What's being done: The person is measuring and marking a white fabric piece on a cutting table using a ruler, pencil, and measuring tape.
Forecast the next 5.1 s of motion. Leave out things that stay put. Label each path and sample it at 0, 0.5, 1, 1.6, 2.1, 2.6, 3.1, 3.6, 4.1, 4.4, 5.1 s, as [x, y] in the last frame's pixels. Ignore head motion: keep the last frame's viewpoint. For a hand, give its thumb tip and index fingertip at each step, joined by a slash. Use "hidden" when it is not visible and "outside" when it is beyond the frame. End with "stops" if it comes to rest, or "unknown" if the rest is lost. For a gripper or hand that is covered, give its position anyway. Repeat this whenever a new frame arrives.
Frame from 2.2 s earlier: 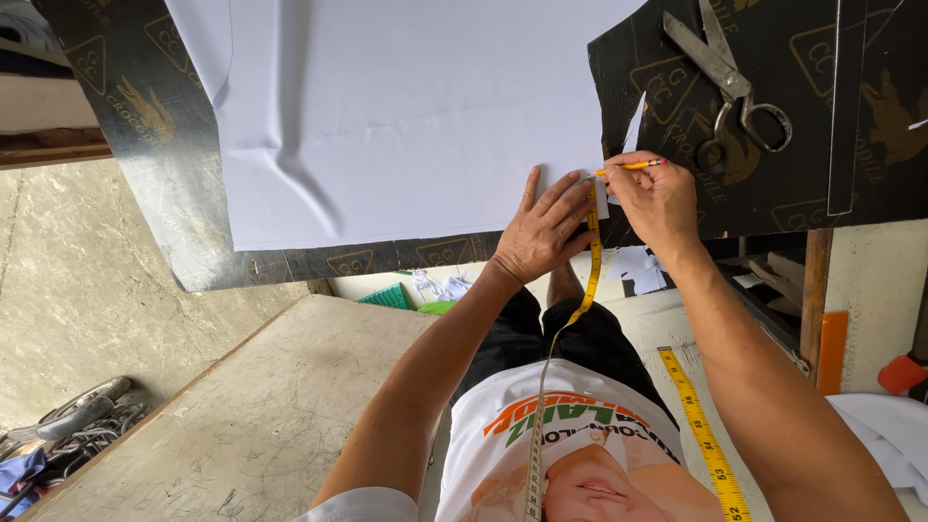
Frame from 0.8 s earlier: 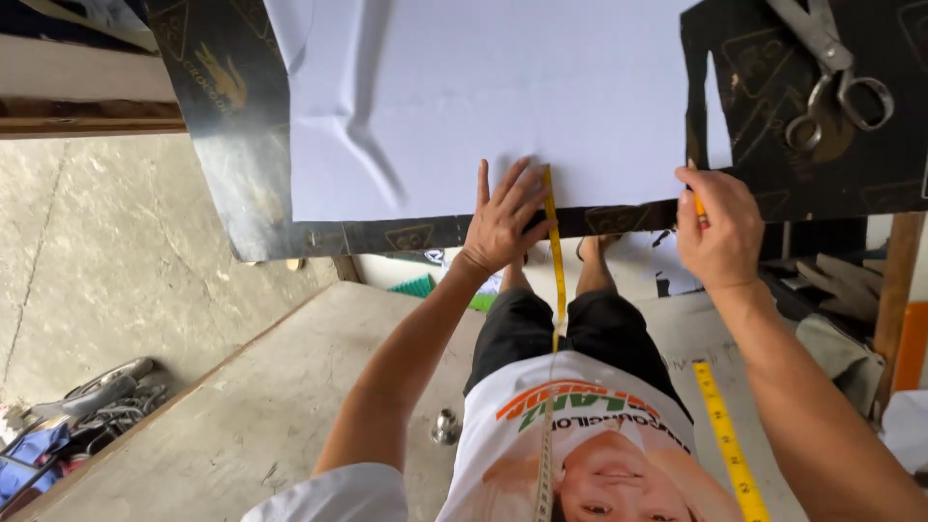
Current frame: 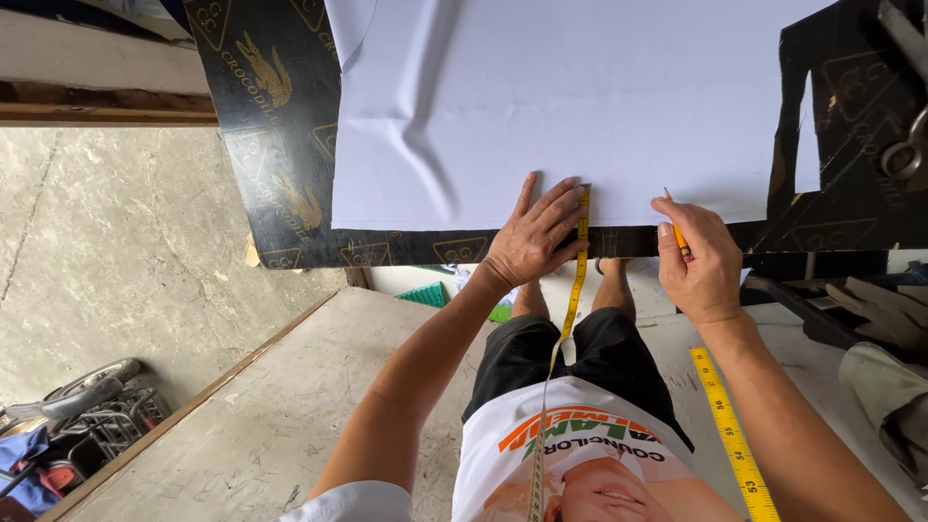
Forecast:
yellow pencil: [677, 232] [665, 183] [621, 182] [725, 168] [675, 178] [513, 223] [497, 227] [497, 224] [504, 202] [488, 183] [461, 205]
yellow measuring tape: [581, 261] [581, 263] [581, 260] [565, 258] [477, 261] [488, 263] stops
left hand: [590, 242]/[588, 208] [592, 243]/[589, 207] [592, 241]/[587, 205] [565, 241]/[560, 214] [447, 243]/[444, 216] [462, 241]/[453, 206] [461, 235]/[453, 197] [460, 233]/[452, 196] [461, 234]/[453, 197] [458, 233]/[451, 196] [449, 234]/[442, 199]
right hand: [662, 223]/[654, 202] [652, 176]/[643, 171] [602, 179]/[596, 177] [710, 174]/[710, 148] [661, 179]/[663, 150] [502, 220]/[495, 198] [484, 224]/[475, 204] [484, 223]/[475, 202] [491, 195]/[485, 174] [470, 182]/[466, 171] [449, 188]/[445, 172]

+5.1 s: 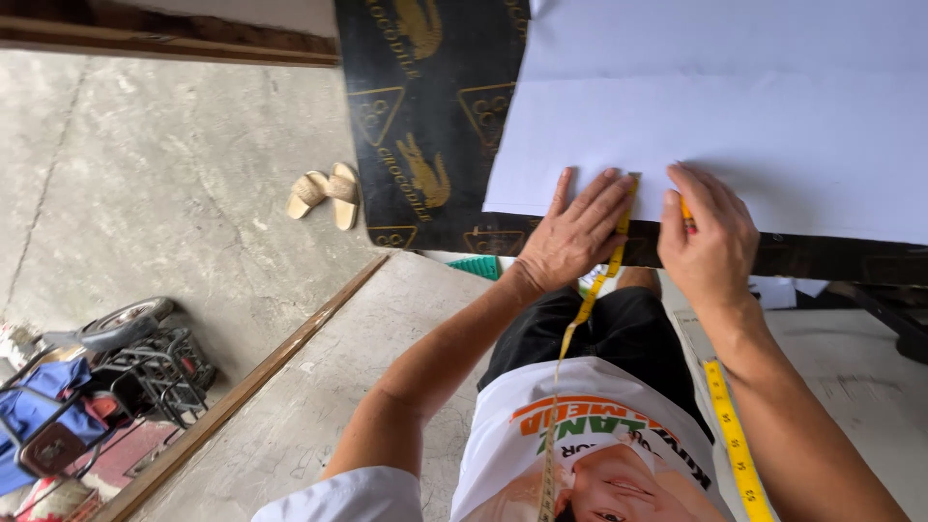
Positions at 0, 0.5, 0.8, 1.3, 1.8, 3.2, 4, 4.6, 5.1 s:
yellow pencil: [686, 210] [660, 218] [602, 214] [567, 178] [550, 166] outside outside outside outside
yellow measuring tape: [618, 251] [529, 242] [535, 244] [537, 244] [538, 242] hidden outside stops
dark metal ruler: hidden hidden hidden hidden hidden outside [843, 173] [903, 218] [853, 201]
left hand: [633, 235]/[638, 194] [520, 227]/[521, 193] [521, 223]/[519, 191] stops
right hand: [671, 187]/[670, 167] [647, 200]/[644, 179] [588, 199]/[579, 181] [547, 173]/[539, 152] [532, 164]/[527, 161] outside outside outside outside

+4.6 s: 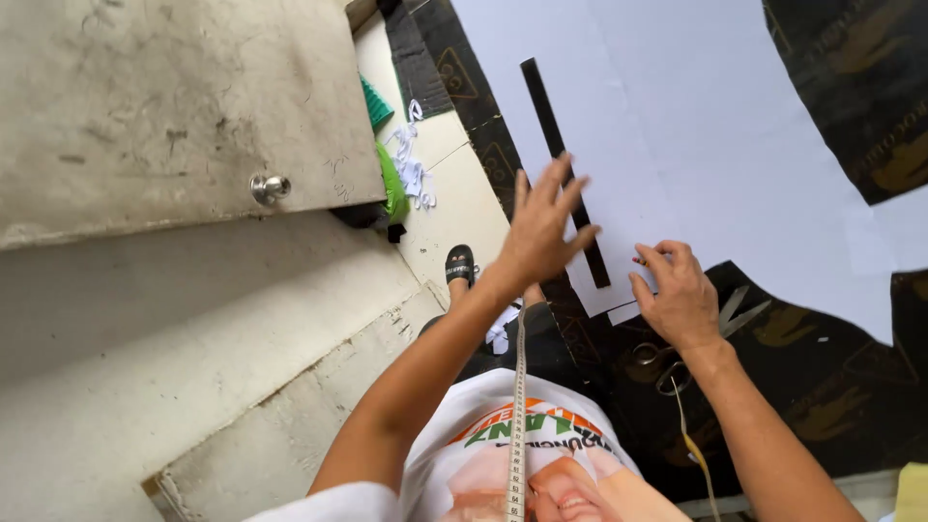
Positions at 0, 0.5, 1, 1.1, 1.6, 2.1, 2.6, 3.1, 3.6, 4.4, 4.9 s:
yellow pencil: [641, 261] [636, 285] [679, 301] [663, 298] [645, 301] [638, 303] [640, 302] [625, 272] [566, 135] [570, 151] [565, 139]
dark metal ruler: [566, 174] [564, 190] [566, 194] [565, 195] [571, 201] [569, 197] [570, 201] [565, 190] [566, 192] [526, 100] [526, 99]
left hand: [604, 238]/[594, 188] [592, 254]/[567, 194] [600, 271]/[570, 198] [601, 271]/[570, 198] [605, 273]/[572, 199] [607, 271]/[574, 197] [605, 273]/[572, 198] [605, 271]/[571, 197] [599, 268]/[569, 194] [559, 171]/[527, 93] [556, 169]/[525, 93]
right hand: [634, 280]/[640, 254] [639, 300]/[637, 281] [672, 294]/[662, 293] [666, 294]/[658, 291] [637, 300]/[632, 297] [628, 301]/[623, 300] [633, 301]/[629, 298] [610, 268]/[611, 271] [559, 142]/[571, 154] [559, 149]/[561, 152] [554, 138]/[554, 142]

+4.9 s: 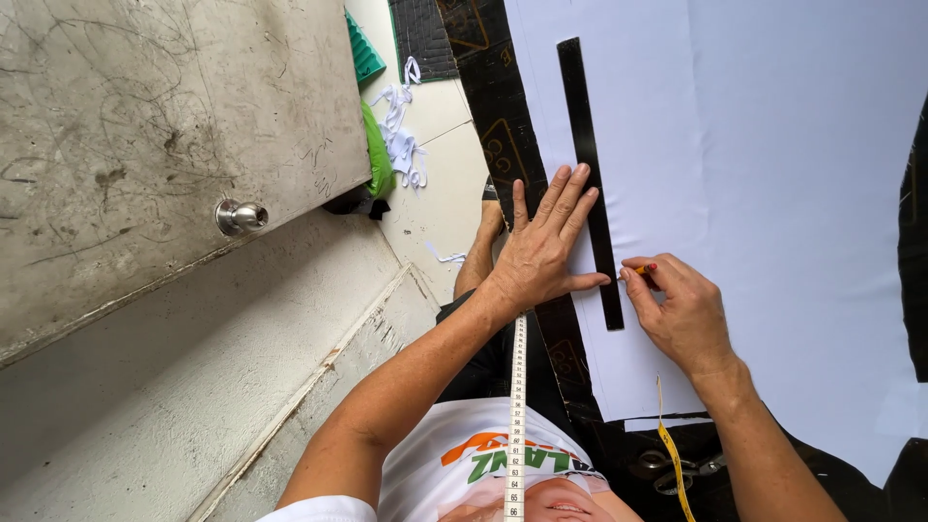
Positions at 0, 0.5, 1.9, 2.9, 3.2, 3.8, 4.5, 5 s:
yellow pencil: [639, 271] [614, 98] outside hidden hidden [623, 433] [550, 461] [525, 447]
yellow measuring tape: [519, 384] [519, 384] [519, 384] [519, 384] [519, 384] [348, 326] [576, 396] [541, 369]
dark metal ruler: [592, 184] [593, 188] [578, 87] [692, 211] stops
narrow white fabric scrap: [664, 423] [664, 423] [664, 423] [664, 423] [664, 423] [681, 435] hidden hidden
left hand: [612, 280]/[596, 188] [611, 277]/[596, 185] [591, 186]/[577, 69] outside outside [515, 504]/[521, 464] [524, 424]/[519, 399] [590, 454]/[592, 460]
right hand: [625, 265]/[624, 267] [599, 99]/[604, 109] outside [455, 400]/[459, 387] [451, 391]/[455, 383] [604, 438]/[634, 435] [560, 436]/[558, 410] [526, 424]/[515, 409]

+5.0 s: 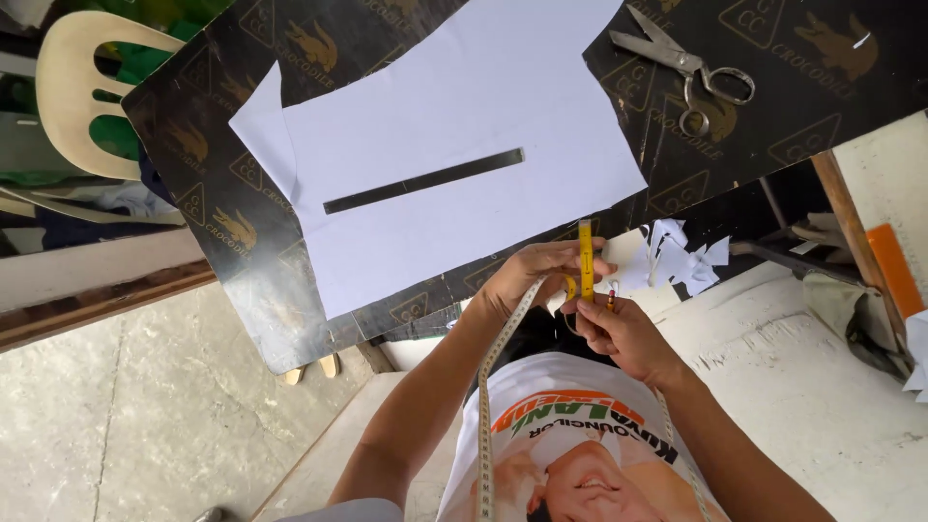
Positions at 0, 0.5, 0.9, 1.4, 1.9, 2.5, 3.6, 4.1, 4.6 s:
yellow pencil: [610, 302] [661, 294] [655, 225] [613, 197] [615, 198] [605, 195] [521, 239] [608, 204] [608, 204]
yellow measuring tape: [586, 264] [567, 215] [590, 190] [589, 189] [591, 188] [557, 206] [574, 199] [544, 207] [540, 207]
left hand: [575, 257]/[607, 242] [573, 207]/[578, 206] [594, 175]/[582, 184] [593, 168]/[583, 181] [594, 167]/[584, 179] [484, 211]/[482, 221] [485, 213]/[475, 218] stops
right hand: [579, 303]/[564, 314] [679, 253]/[640, 265] [638, 206]/[630, 187] [601, 191]/[598, 179] [603, 193]/[596, 178] [603, 192]/[593, 180] [507, 230]/[499, 213] [586, 194]/[592, 172] [589, 191]/[593, 170]

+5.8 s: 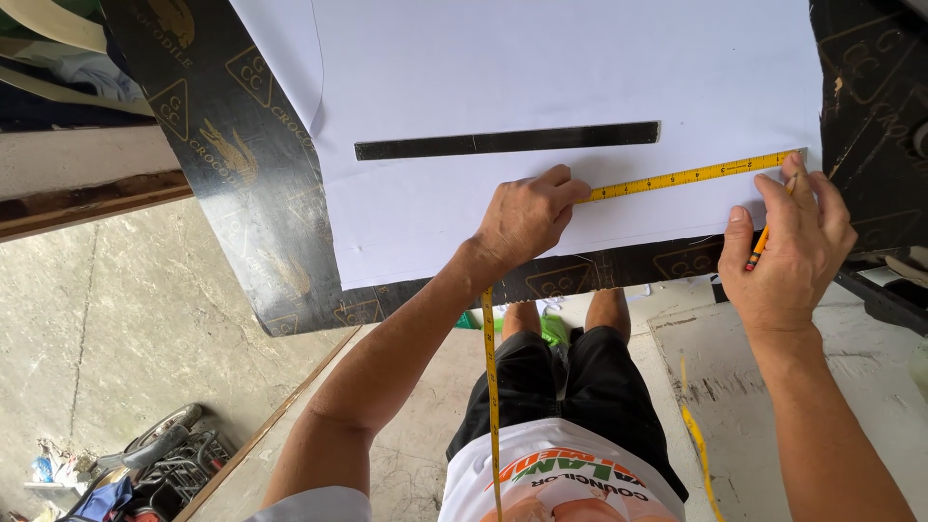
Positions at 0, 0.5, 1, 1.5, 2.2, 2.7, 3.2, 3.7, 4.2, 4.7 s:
yellow pencil: [767, 232] [809, 251] [625, 225] [617, 221] [668, 235] [815, 234] [787, 259] [780, 252] stops
yellow measuring tape: [674, 178] [679, 175] [677, 170] [674, 175] [675, 179] [680, 253] [696, 227] stops
left hand: [558, 196]/[576, 196] [565, 197]/[581, 195] [573, 198]/[580, 197] [571, 198]/[578, 197] [572, 201]/[580, 198] [584, 280]/[596, 270] [593, 250]/[600, 235] stops
right hand: [741, 205]/[758, 182] [787, 203]/[777, 166] [596, 213]/[594, 202] [594, 203]/[590, 205] [633, 209]/[625, 225] [766, 214]/[748, 225] [793, 242]/[813, 210] stops

